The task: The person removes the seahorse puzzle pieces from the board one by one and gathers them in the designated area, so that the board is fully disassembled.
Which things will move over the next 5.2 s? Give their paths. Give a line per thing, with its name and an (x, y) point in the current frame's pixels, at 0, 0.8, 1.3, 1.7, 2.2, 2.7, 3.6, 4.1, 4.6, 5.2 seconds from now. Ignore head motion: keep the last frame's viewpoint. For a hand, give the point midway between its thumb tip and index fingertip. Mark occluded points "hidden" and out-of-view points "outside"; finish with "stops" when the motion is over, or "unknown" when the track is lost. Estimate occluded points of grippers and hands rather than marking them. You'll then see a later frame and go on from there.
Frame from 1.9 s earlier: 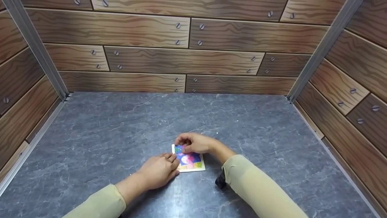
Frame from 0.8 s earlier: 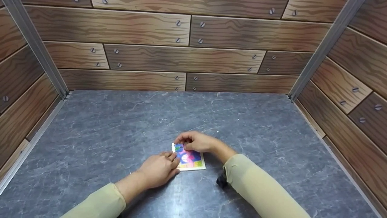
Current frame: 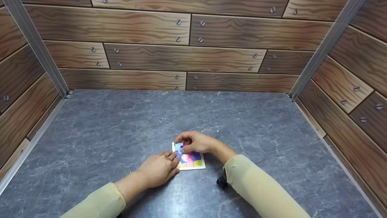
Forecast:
blue and green corner puzzle piece: (178, 147) (178, 147) (179, 147) (179, 146) (179, 145) (181, 135) (208, 125) (206, 130) stops
right hand: (184, 150) (185, 149) (186, 149) (186, 149) (186, 147) (189, 137) (215, 126) (214, 131) stops

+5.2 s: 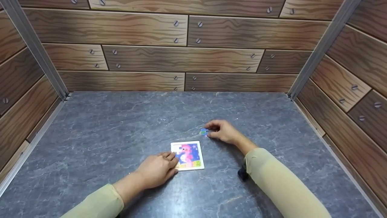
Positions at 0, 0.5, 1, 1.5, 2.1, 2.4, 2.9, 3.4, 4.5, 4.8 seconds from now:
left hand: (184, 166) (184, 166) (185, 163) (191, 167) stops
right hand: (212, 134) (212, 133) (214, 132) (206, 132) (191, 142) (189, 147) stops

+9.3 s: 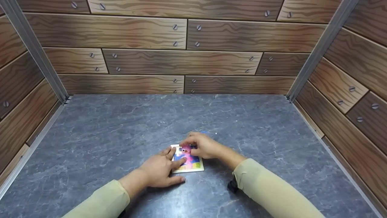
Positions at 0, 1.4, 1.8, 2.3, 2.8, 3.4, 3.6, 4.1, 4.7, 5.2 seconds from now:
pink seahorse head puzzle piece: (186, 149) (211, 133) (217, 133) stops
right hand: (191, 150) (218, 134) (223, 133) (226, 132) (226, 134) (226, 134) (225, 134) (226, 134) (226, 132) (215, 138)

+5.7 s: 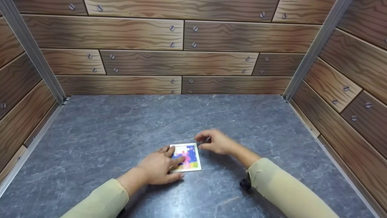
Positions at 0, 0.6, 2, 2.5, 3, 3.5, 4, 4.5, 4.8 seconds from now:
right hand: (203, 146) (198, 150) (197, 153) stops

